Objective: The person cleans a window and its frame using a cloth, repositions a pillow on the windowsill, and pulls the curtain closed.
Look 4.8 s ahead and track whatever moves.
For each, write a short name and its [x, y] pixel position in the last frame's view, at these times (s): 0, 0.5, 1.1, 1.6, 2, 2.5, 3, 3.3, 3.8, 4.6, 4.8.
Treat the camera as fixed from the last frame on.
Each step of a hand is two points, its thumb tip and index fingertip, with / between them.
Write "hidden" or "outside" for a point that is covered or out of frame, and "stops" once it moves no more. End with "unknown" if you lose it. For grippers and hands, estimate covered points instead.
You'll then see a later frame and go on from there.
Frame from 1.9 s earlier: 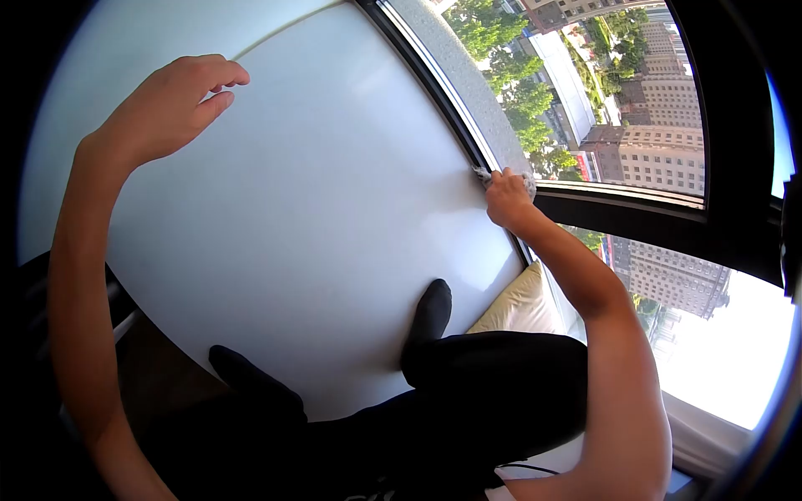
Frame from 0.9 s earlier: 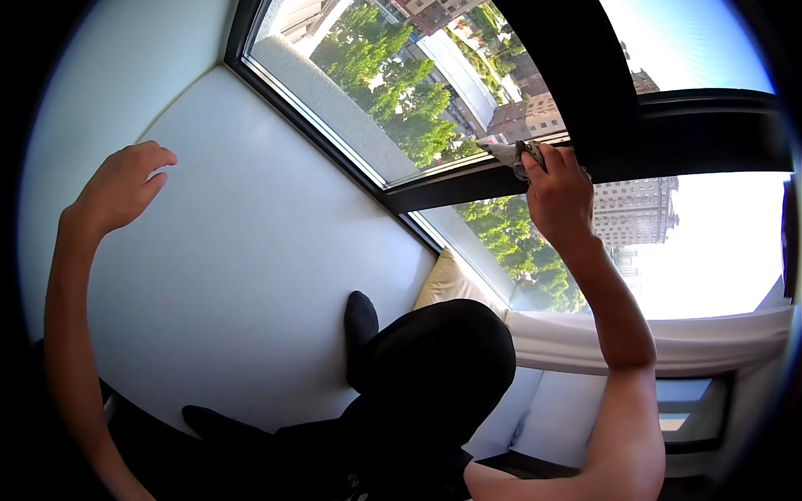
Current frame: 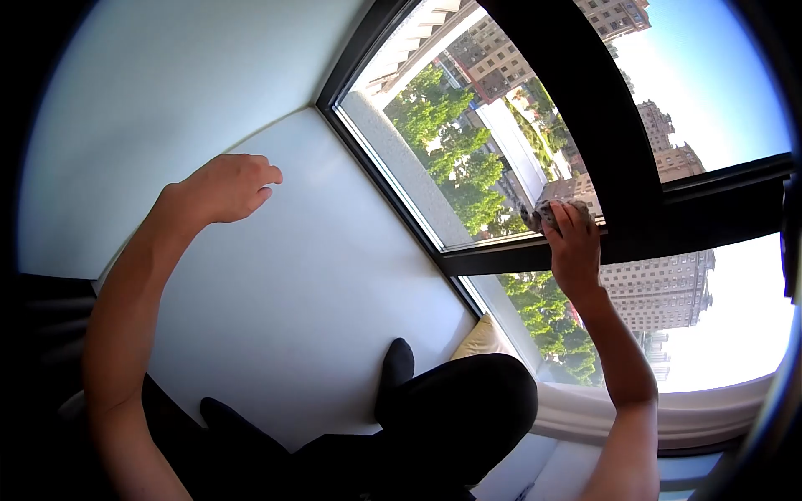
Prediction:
gray patterned cloth: [546, 215] [465, 112] [398, 102] [467, 221] [491, 228] [454, 205] [388, 220] [375, 227] [366, 223] [335, 209] [327, 203]
black-framed hinged window sash: [695, 75] [695, 75] [695, 75] [695, 75] [695, 75] [695, 75] [695, 75] [695, 75] [733, 66] hidden hidden
left hand: [267, 187]/[273, 180] [259, 192]/[266, 187] [244, 185]/[249, 182] [278, 193]/[286, 184] [297, 195]/[307, 183] [418, 144]/[436, 164] [412, 168]/[413, 174] [402, 182]/[400, 185] [395, 179]/[393, 182] [359, 162]/[356, 167] [350, 157]/[347, 164]
right hand: [550, 240]/[546, 228] [472, 111]/[465, 103] [399, 133]/[396, 132] [476, 214]/[458, 203] [529, 173]/[479, 161] [486, 198]/[455, 147] [770, 237]/[776, 223] unknown

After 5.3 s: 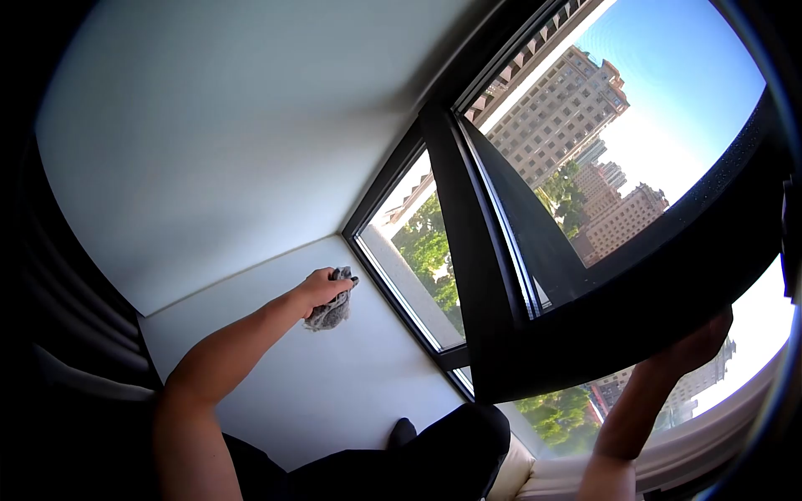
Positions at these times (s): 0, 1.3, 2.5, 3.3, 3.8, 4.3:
gray patterned cloth: [330, 304] [339, 312] [433, 315] [462, 380] [479, 401] [512, 413]
black-framed hinged window sash: [620, 144] [472, 206] stops
left hand: [352, 280]/[346, 285] [361, 289]/[357, 297] [436, 279]/[427, 291] [467, 371]/[470, 367] [486, 395]/[485, 392] [518, 404]/[515, 400]
right hand: [685, 292]/[709, 278] [436, 287]/[421, 268] [448, 288]/[434, 293] [496, 416]/[485, 415] [519, 436]/[512, 431] [553, 439]/[560, 427]

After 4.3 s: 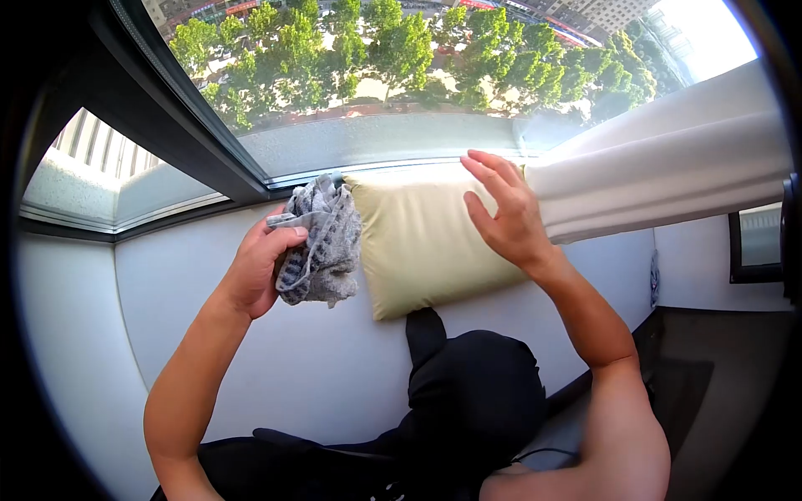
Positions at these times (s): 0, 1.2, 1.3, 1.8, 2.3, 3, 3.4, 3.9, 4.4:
gray patterned cloth: [320, 242] [319, 298] [344, 295] [350, 302] [182, 387] [262, 290] [297, 258] [368, 224] [446, 209]
pale yellow pillow: [436, 238] [445, 237] [447, 237] [447, 235] [275, 311] [288, 320] stops
white curtain: [670, 160] [670, 160] [670, 160] [670, 160] [670, 160] [738, 142] [747, 144] hidden [615, 167]
left hand: [302, 226]/[315, 202] [338, 257]/[320, 248] [361, 254]/[341, 255] [358, 267]/[358, 266] [181, 355]/[184, 353] [274, 244]/[276, 250] [320, 206]/[320, 214] [379, 184]/[382, 186] [423, 252]/[445, 130]
right hand: [474, 190]/[467, 159] [513, 216]/[516, 202] [530, 220]/[534, 208] [543, 219]/[538, 223] [399, 302]/[394, 296] unknown

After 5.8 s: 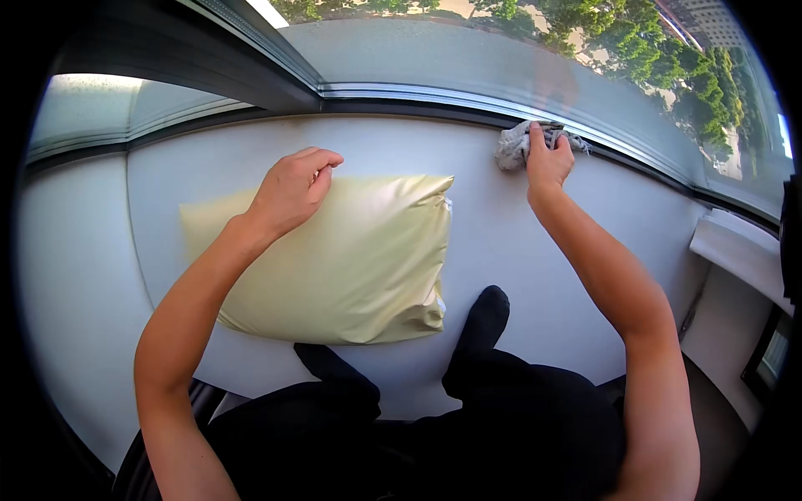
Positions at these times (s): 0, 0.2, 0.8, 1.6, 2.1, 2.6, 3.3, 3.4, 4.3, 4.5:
gray patterned cloth: [526, 143] [469, 132] [343, 130] [625, 187] [682, 208] [696, 204] hidden hidden [664, 180] [606, 156]
left hand: [339, 165]/[346, 159] [324, 183]/[333, 175] [278, 94]/[275, 97] [261, 72]/[255, 106] [211, 91]/[210, 119] [218, 81]/[217, 108] [226, 83]/[220, 109] [229, 83]/[217, 109] [257, 75]/[220, 79] [267, 70]/[232, 77]
right hand: [539, 123]/[542, 134] [459, 110]/[468, 122] [328, 120]/[338, 118] [636, 185]/[635, 180] [689, 207]/[689, 203] [704, 204]/[704, 198] unknown

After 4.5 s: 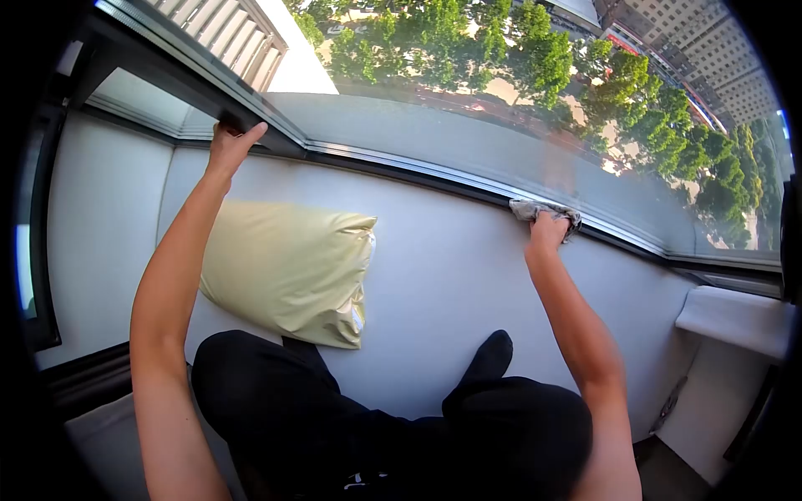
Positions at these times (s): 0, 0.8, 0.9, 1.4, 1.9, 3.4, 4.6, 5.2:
gray patterned cloth: [546, 214] [164, 80] hidden [269, 83] [393, 139] hidden hidden hidden
left hand: [282, 115]/[265, 114] [242, 107]/[253, 123] [235, 103]/[252, 126] [231, 105]/[258, 127] [198, 80]/[171, 81] [189, 48]/[138, 37] unknown
right hand: [544, 209]/[557, 203] [153, 38]/[171, 43] unknown

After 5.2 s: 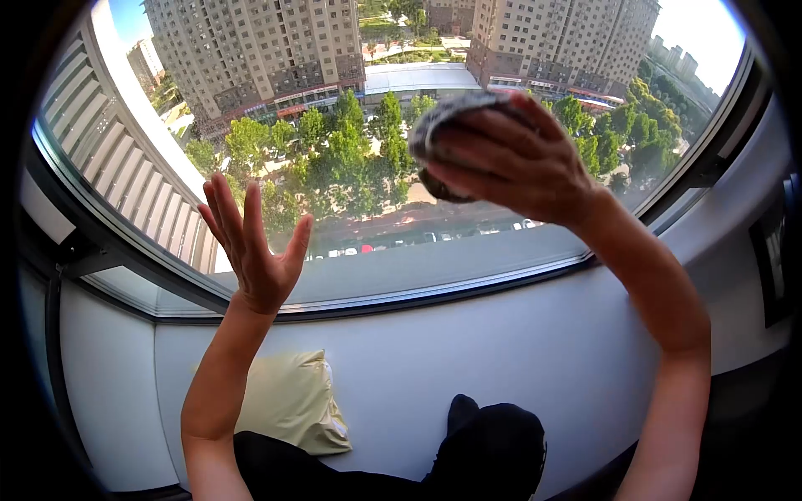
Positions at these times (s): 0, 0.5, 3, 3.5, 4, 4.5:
gray patterned cloth: [464, 140] [491, 194] [631, 191] [612, 222] [590, 243] [573, 259]
left hand: [302, 214]/[254, 177] [330, 235]/[309, 196] [386, 314]/[406, 305] [388, 314]/[404, 306] [393, 316]/[407, 311] [380, 319]/[392, 314]
right hand: [457, 163]/[435, 164] [473, 207]/[458, 197] [626, 190]/[648, 185] [614, 215]/[623, 215] [718, 102]/[720, 99] [589, 244]/[583, 237]

